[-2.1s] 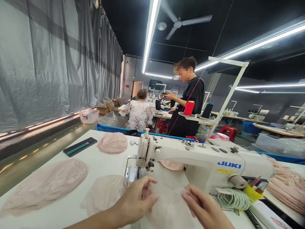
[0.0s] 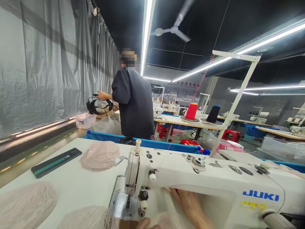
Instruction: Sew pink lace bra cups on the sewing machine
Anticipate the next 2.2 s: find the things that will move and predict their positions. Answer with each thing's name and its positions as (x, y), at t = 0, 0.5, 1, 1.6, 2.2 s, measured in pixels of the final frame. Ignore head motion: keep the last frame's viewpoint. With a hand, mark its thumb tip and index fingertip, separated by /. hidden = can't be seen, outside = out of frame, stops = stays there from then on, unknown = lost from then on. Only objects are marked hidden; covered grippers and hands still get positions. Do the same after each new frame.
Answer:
sheer pale pink mesh lining piece: (170, 213) (180, 218) outside outside outside
right hand: (168, 185)/(170, 183) (178, 189)/(176, 189) unknown

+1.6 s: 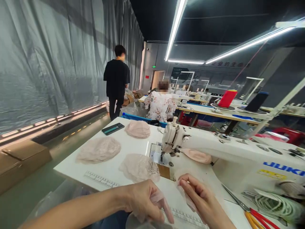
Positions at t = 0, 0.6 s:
sheer pale pink mesh lining piece: (173, 200) (156, 187)
left hand: (167, 226)/(174, 222) (152, 196)/(152, 197)
right hand: (181, 180)/(180, 191) (163, 178)/(166, 188)

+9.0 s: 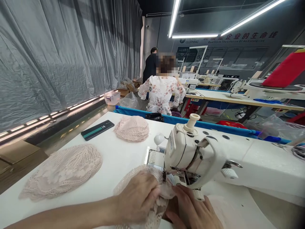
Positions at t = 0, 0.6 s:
pink lace bra cup piece: (155, 202) (151, 193)
left hand: (162, 197)/(159, 199) (154, 191)/(151, 197)
right hand: (171, 206)/(171, 188) (174, 196)/(165, 190)

